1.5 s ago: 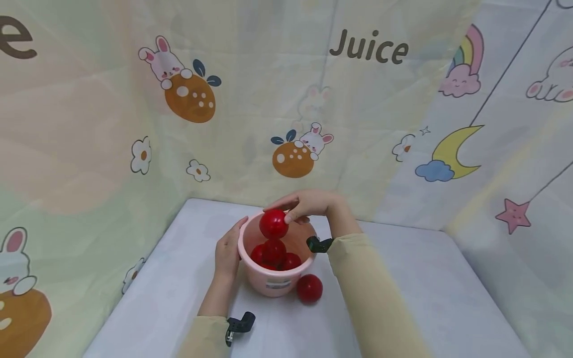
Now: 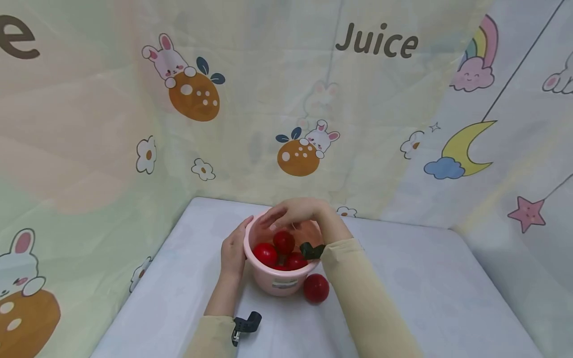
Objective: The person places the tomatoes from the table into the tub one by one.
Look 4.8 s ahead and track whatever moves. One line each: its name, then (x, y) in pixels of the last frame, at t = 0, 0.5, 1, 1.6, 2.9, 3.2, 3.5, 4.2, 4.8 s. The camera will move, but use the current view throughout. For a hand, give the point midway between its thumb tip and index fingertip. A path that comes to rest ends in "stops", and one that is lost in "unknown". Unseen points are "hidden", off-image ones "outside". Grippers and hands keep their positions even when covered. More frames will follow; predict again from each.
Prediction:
red tomato: (315, 288) (315, 288) (315, 288) (315, 288) (319, 287) (324, 280) (335, 257) (333, 217) (284, 210)
right hand: (267, 230) (321, 231) (337, 269) (324, 284) (320, 284) (326, 276) (337, 255) (335, 214) (285, 205)

